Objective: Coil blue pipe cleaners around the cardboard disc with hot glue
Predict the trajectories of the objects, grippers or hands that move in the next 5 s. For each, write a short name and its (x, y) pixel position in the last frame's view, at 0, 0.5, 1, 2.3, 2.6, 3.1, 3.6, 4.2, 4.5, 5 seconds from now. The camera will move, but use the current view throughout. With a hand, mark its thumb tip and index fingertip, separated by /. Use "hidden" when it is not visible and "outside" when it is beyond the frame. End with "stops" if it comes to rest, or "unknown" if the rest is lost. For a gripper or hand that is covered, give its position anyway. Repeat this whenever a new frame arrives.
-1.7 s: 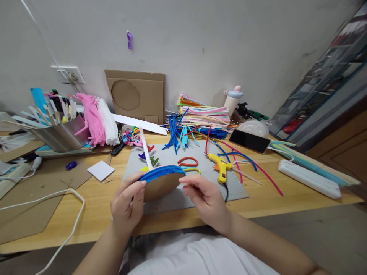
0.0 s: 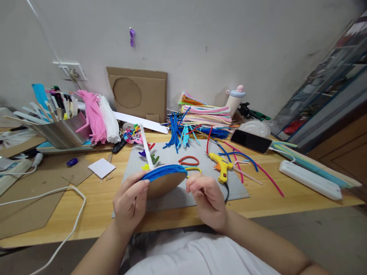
right hand: (196, 188)/(191, 192) (203, 168)/(201, 181) (197, 192)/(195, 183) (196, 185)/(198, 180) (183, 181)/(185, 176) (185, 176)/(181, 177) (189, 177)/(189, 191) (192, 183)/(191, 186) (183, 177)/(185, 171) (184, 174)/(180, 175)

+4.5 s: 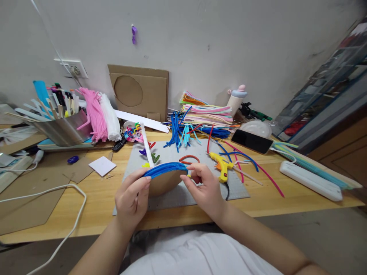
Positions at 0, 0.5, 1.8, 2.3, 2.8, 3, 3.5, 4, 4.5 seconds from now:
right hand: (184, 176)/(186, 170) (185, 173)/(181, 174) (193, 182)/(189, 183) (201, 169)/(192, 166) (196, 169)/(195, 182) (195, 170)/(189, 170) (188, 179)/(173, 171) (183, 178)/(169, 168) (173, 185)/(163, 175)

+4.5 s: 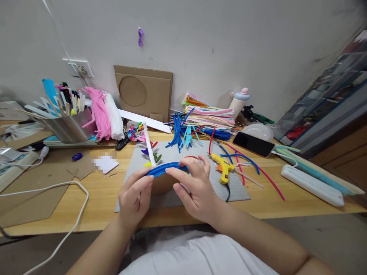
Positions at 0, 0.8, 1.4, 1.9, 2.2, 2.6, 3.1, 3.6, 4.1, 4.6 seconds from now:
left hand: (149, 183)/(153, 179) (149, 182)/(162, 174) (149, 181)/(161, 173) (151, 181)/(162, 172) (153, 180)/(164, 172) (151, 180)/(162, 171) (150, 180)/(161, 171) (150, 180)/(161, 171) (150, 181)/(162, 172) (153, 181)/(164, 172)
right hand: (175, 183)/(166, 174) (185, 177)/(171, 171) (180, 171)/(178, 170) (177, 167)/(175, 169) (180, 168)/(177, 170) (182, 178)/(179, 181) (191, 184)/(189, 191) (195, 182)/(190, 183) (181, 173)/(179, 171) (184, 167)/(182, 171)

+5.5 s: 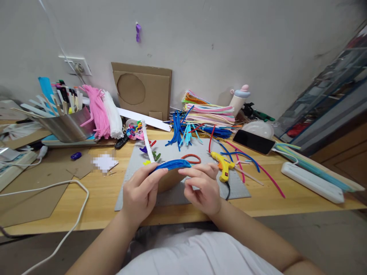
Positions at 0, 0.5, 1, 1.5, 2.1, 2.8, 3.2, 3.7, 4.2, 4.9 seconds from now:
cardboard disc with blue pipe cleaner rim: (168, 174) (169, 175) (168, 187) (167, 189) (170, 184) (167, 176) stops
left hand: (153, 180)/(166, 171) (154, 181)/(167, 173) (164, 196)/(178, 191) (166, 199)/(180, 193) (162, 195)/(176, 189) (153, 185)/(164, 177) (153, 186)/(166, 179) stops
right hand: (189, 179)/(187, 184) (201, 172)/(198, 174) (192, 175)/(192, 180) (188, 180)/(178, 185) (230, 192)/(229, 200) (201, 197)/(185, 182) (214, 200)/(196, 184) (200, 193)/(201, 181) (198, 190)/(204, 187) (201, 184)/(205, 181)

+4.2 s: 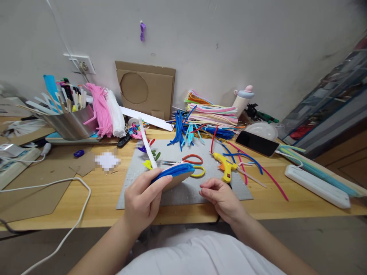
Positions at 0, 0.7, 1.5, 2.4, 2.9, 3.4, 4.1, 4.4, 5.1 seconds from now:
cardboard disc with blue pipe cleaner rim: (171, 175) (171, 175) (170, 175) (171, 176) (171, 176) (170, 177) (174, 184) (166, 188) (162, 180)
left hand: (157, 186)/(170, 178) (157, 186)/(171, 178) (157, 187)/(171, 178) (156, 187)/(170, 179) (157, 187)/(161, 183) (158, 186)/(160, 178) (172, 190)/(176, 178) (166, 192)/(175, 191) (190, 188)/(171, 164)
right hand: (201, 190)/(206, 188) (204, 185)/(207, 182) (205, 180)/(212, 181) (192, 186)/(204, 192) (197, 189)/(192, 186) (193, 190)/(202, 198) (198, 185)/(191, 170) (188, 195)/(179, 181) (187, 192)/(179, 177)

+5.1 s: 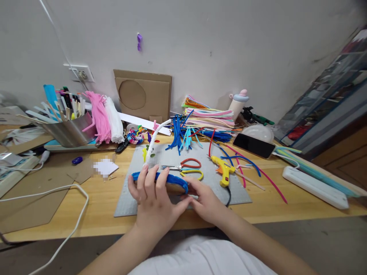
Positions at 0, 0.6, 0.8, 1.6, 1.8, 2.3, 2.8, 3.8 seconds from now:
yellow hot glue gun: (224, 167) (223, 167) (224, 167) (227, 170) (226, 168) (240, 201) (223, 206) (221, 206)
left hand: (188, 192)/(168, 169) (185, 190)/(170, 174) (185, 189)/(170, 173) (188, 189)/(169, 171) (191, 190)/(168, 171) (191, 186)/(169, 168) stops
right hand: (185, 197)/(177, 181) (224, 175)/(225, 177) (222, 175)/(229, 185) (234, 177)/(230, 177) (242, 185)/(228, 178) (225, 208)/(219, 203) (216, 210)/(217, 215) (213, 210)/(218, 219)

